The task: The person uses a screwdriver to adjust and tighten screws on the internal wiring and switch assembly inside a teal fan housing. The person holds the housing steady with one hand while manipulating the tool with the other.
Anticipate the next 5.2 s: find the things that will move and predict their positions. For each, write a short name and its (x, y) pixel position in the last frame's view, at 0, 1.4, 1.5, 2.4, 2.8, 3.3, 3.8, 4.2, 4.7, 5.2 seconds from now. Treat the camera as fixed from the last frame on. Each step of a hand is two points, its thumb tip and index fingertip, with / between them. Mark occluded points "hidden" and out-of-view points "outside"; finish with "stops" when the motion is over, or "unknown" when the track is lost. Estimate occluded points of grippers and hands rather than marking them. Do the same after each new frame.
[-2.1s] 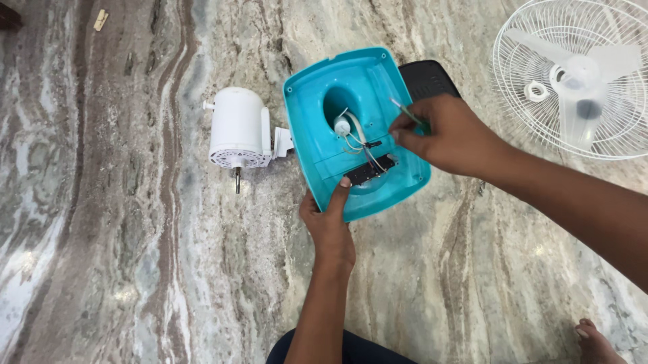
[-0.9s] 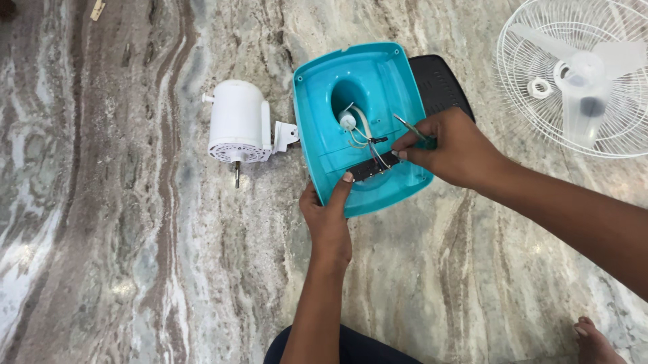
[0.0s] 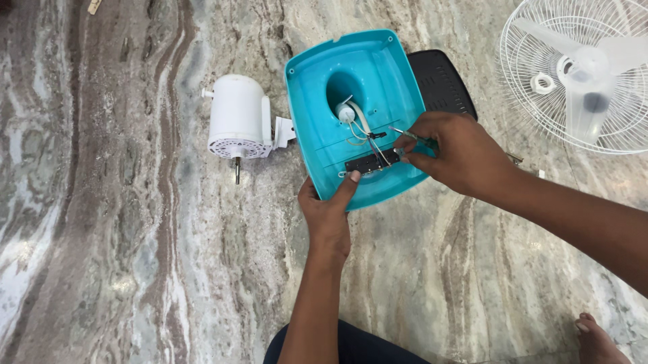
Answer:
green-handled screwdriver: (420, 140) (422, 143) (424, 142) (513, 175) (479, 159) (469, 155) (473, 156) (466, 159) (470, 161) (489, 152)
right hand: (408, 161)/(401, 148) (409, 167)/(398, 147) (410, 164)/(399, 145) (501, 194)/(505, 175) (472, 165)/(469, 156) (467, 161)/(469, 156) (468, 164)/(469, 157) (468, 164)/(470, 160) (468, 166)/(470, 161) (480, 160)/(475, 153)

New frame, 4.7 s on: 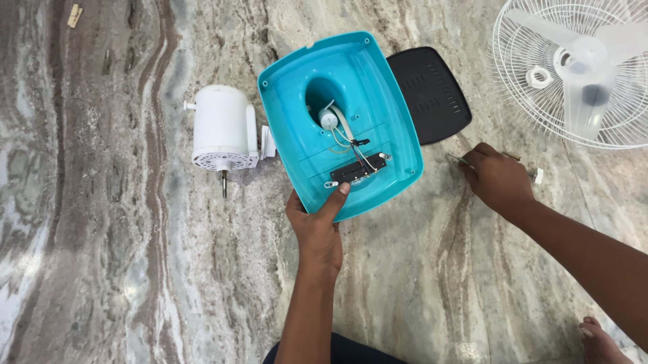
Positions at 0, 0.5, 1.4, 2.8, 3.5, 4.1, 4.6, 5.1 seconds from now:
green-handled screwdriver: (466, 163) (485, 153) (480, 156) (402, 159) (404, 153) (414, 152) (412, 156) (403, 160)
right hand: (464, 168)/(466, 163) (476, 162)/(471, 155) (460, 163)/(465, 159) (401, 168)/(412, 157) (400, 163)/(401, 151) (401, 167)/(398, 154) (401, 162)/(399, 153) (405, 168)/(398, 157)

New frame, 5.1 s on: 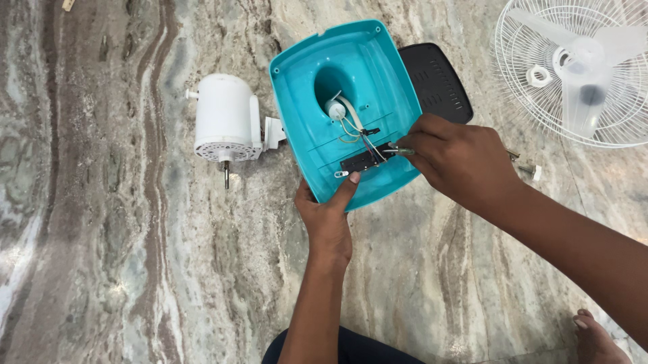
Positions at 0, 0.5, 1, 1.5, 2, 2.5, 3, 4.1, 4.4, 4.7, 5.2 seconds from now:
green-handled screwdriver: (407, 152) (415, 148) (449, 153) (431, 155) (420, 149) (418, 149) (424, 149) (425, 142) (431, 147) (427, 145) (425, 147)
right hand: (409, 160)/(402, 148) (402, 162)/(402, 140) (443, 165)/(437, 151) (432, 165)/(430, 152) (426, 162)/(430, 153) (425, 164)/(432, 156) (429, 161)/(436, 149) (438, 154)/(443, 142) (435, 162)/(454, 147) (443, 158)/(442, 143) (440, 157)/(433, 146)

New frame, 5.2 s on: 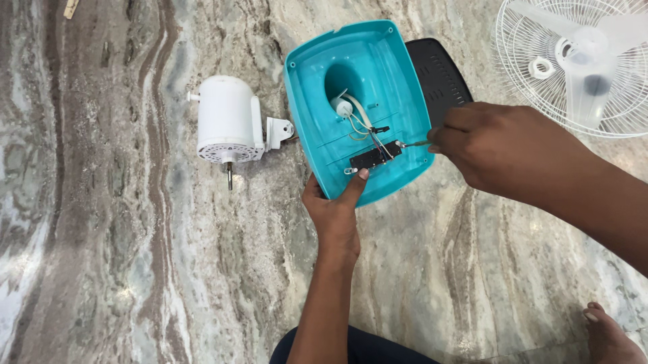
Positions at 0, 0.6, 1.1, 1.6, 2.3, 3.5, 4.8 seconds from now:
right hand: (443, 152)/(436, 142) (438, 155)/(444, 134) (435, 155)/(449, 139) (441, 152)/(450, 138) (442, 152)/(453, 138) (441, 143)/(461, 126) (436, 143)/(461, 124)

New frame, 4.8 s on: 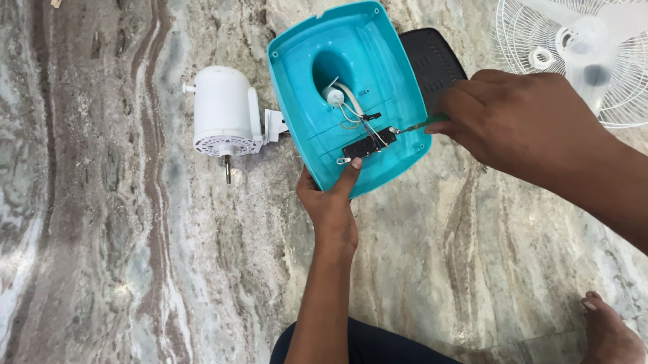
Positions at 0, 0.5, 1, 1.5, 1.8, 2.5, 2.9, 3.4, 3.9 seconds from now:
teal fan base housing: (348, 99) (346, 98) (347, 99) (348, 101) (345, 98) (342, 100) (340, 99) (317, 95) (315, 95)
green-handled screwdriver: (427, 123) (429, 121) (430, 123) (421, 127) (428, 123) (413, 129) (407, 130) (413, 124) (402, 153)
left hand: (358, 163)/(335, 147) (356, 161)/(333, 148) (357, 161)/(334, 147) (358, 162)/(333, 147) (356, 162)/(331, 148) (355, 163)/(330, 148) (353, 163)/(328, 149) (334, 160)/(313, 144) (340, 162)/(301, 140)
right hand: (436, 135)/(462, 115) (445, 132)/(461, 109) (438, 133)/(461, 109) (432, 135)/(465, 121) (443, 132)/(454, 109) (422, 139)/(458, 131) (416, 136)/(459, 134) (421, 138)/(437, 124) (414, 163)/(426, 153)

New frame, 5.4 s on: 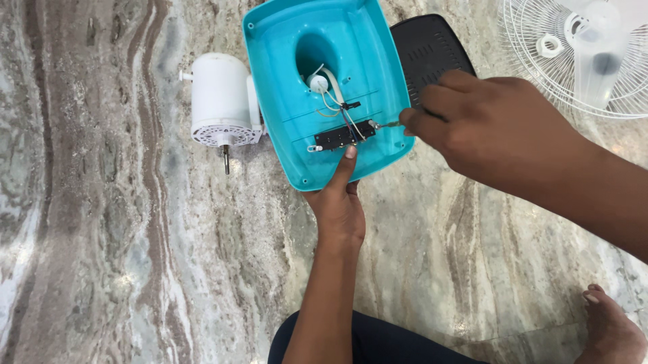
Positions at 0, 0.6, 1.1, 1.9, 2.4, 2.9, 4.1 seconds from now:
green-handled screwdriver: (399, 123) (391, 124) (386, 122) (400, 118) (412, 118) (518, 112) (458, 135)
left hand: (355, 152)/(310, 132) (352, 155)/(310, 136) (354, 156)/(315, 135) (356, 158)/(318, 136) (354, 149)/(308, 128) (324, 147)/(316, 129) (342, 154)/(322, 135)
right hand: (441, 132)/(412, 113) (411, 131)/(406, 120) (401, 124)/(433, 129) (408, 105)/(422, 112) (429, 113)/(427, 117) (515, 98)/(511, 104) (462, 141)/(466, 135)

